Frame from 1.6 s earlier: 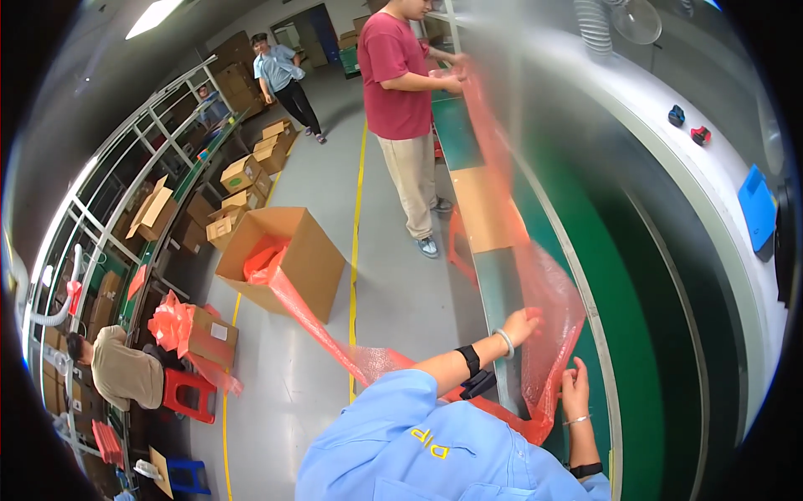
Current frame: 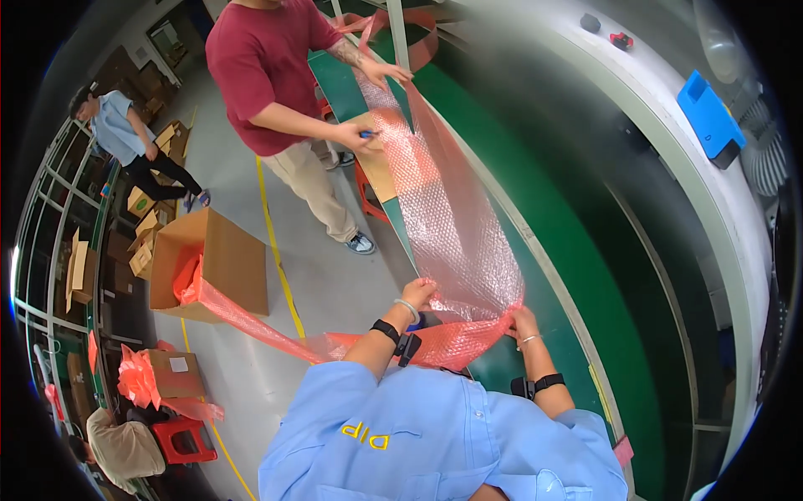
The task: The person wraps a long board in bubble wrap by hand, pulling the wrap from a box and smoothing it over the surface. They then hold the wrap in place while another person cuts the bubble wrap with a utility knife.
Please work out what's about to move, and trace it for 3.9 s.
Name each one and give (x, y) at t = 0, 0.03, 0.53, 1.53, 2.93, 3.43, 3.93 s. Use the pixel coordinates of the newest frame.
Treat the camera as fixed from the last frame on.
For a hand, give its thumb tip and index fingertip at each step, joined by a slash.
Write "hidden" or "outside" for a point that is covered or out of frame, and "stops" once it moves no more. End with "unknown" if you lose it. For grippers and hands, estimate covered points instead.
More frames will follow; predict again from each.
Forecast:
pink bubble wrap sheet: (462, 250) (462, 251) (443, 243) (401, 187) (396, 153) (397, 158) (393, 159)
left hand: (434, 286)/(435, 285) (434, 286)/(434, 285) (409, 273)/(410, 274) (362, 198)/(366, 200) (369, 152)/(366, 140) (391, 171)/(394, 157) (385, 180)/(390, 163)
right hand: (511, 312)/(508, 306) (510, 312)/(507, 306) (492, 304)/(490, 298) (444, 294)/(439, 295) (451, 181)/(452, 187) (446, 180)/(449, 185) (442, 193)/(442, 193)

